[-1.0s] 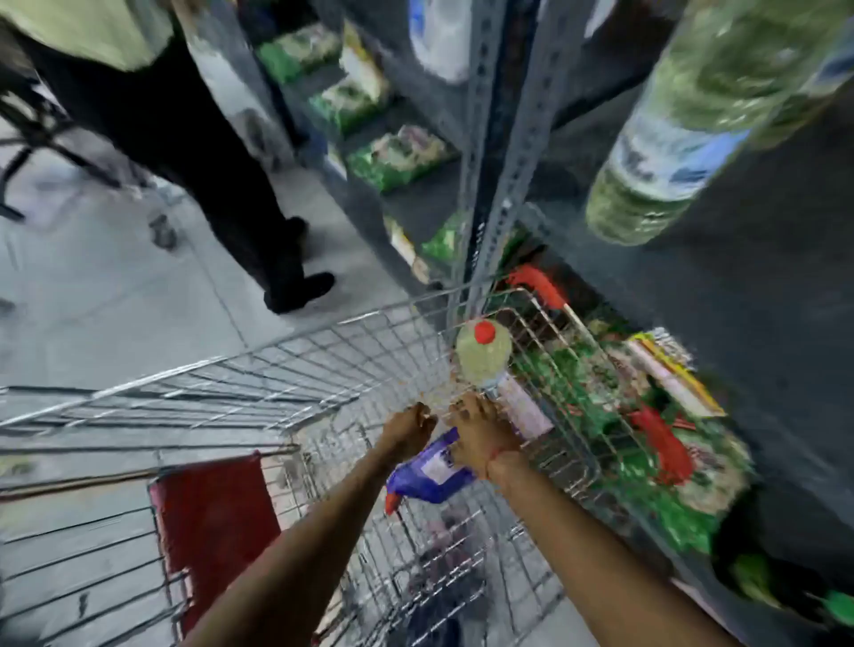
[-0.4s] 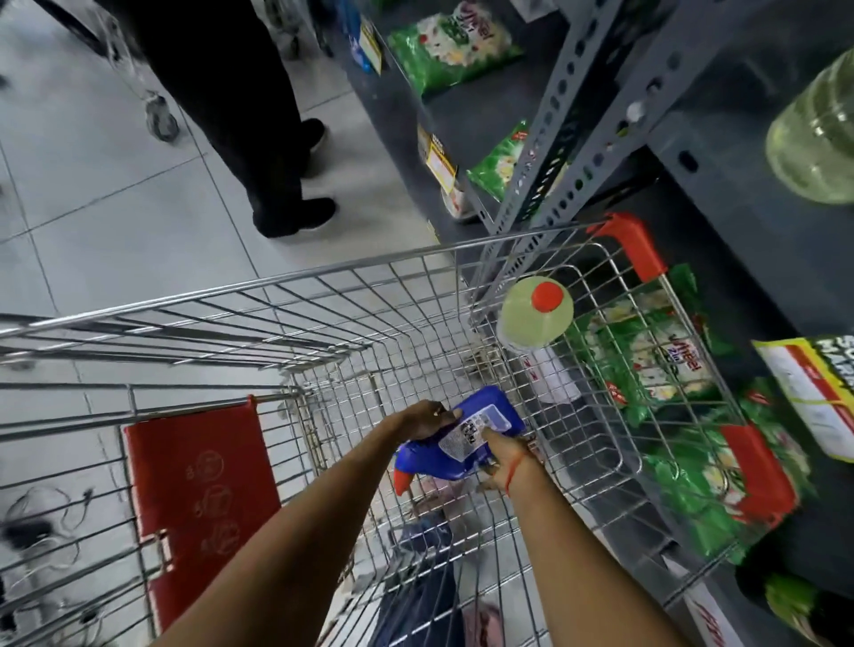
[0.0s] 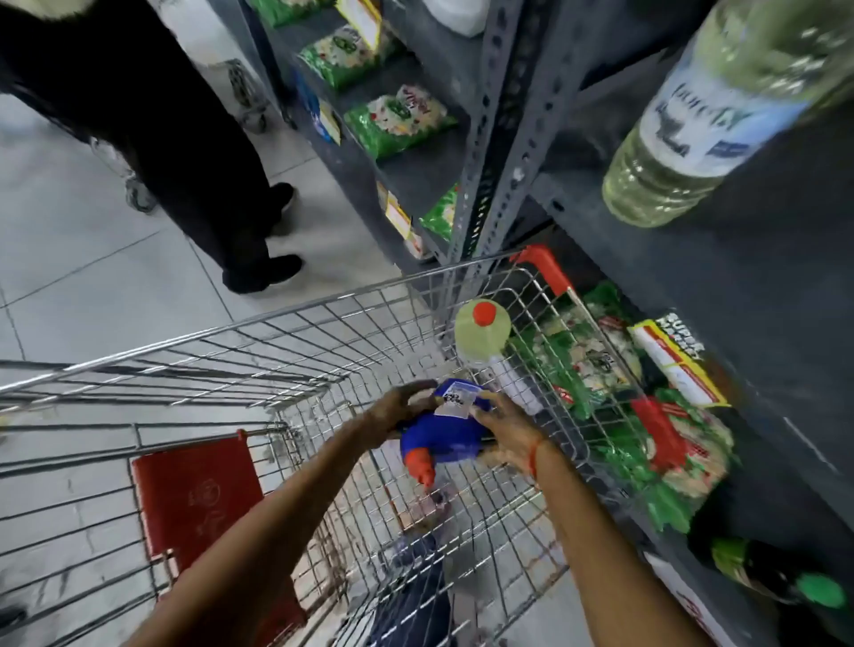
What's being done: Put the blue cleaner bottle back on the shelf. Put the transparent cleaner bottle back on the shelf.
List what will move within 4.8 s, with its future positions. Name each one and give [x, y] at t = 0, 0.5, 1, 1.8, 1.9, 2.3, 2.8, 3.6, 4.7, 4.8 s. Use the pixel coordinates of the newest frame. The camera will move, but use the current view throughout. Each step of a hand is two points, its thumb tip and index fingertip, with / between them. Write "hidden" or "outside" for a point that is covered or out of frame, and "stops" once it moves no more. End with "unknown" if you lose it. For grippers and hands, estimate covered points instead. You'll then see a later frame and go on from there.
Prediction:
blue Harpic cleaner bottle: [444, 427] [679, 432] outside outside outside outside stops
transparent cleaner bottle with red cap: [482, 331] [482, 331] [482, 331] [482, 331] [482, 331] [482, 331] [482, 331] [476, 329] outside outside
left hand: [438, 400]/[439, 390] [730, 508]/[718, 493] unknown
right hand: [470, 412]/[467, 402] outside/[720, 499] unknown

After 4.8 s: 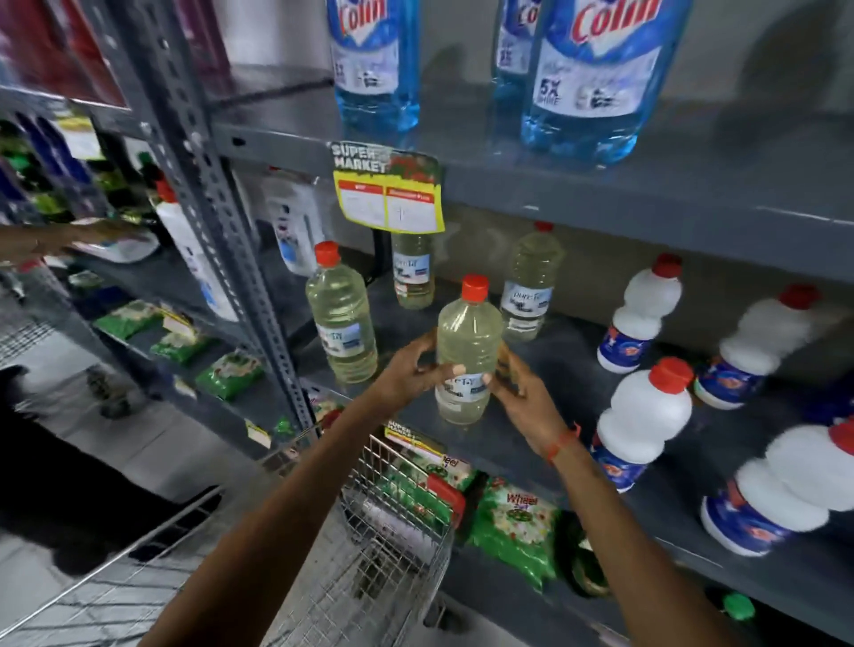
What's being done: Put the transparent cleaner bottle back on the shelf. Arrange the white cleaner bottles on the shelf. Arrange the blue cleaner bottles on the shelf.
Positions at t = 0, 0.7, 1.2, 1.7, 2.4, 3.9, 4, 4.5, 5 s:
transparent cleaner bottle with red cap: [468, 354] [476, 353] [490, 362] [493, 366] [484, 368] stops
white cleaner bottle with red cap: [640, 424] [640, 424] [640, 424] [640, 424] [640, 424] [623, 422] [643, 430] [698, 453] [698, 453]
white cleaner bottle with red cap: [783, 490] [783, 490] [783, 490] [783, 490] [783, 490] [788, 482] [792, 484] outside outside
left hand: [456, 376]/[460, 353] [374, 375]/[313, 351] [372, 373]/[339, 348] [373, 375]/[339, 349] [402, 371]/[333, 346] [664, 496]/[572, 427] [683, 489]/[585, 429] outside outside
right hand: [485, 378]/[492, 342] [435, 412]/[479, 390] [440, 415]/[489, 397] [442, 418]/[494, 403] [470, 401]/[528, 381] [714, 536]/[776, 510] [724, 538]/[805, 514] outside outside

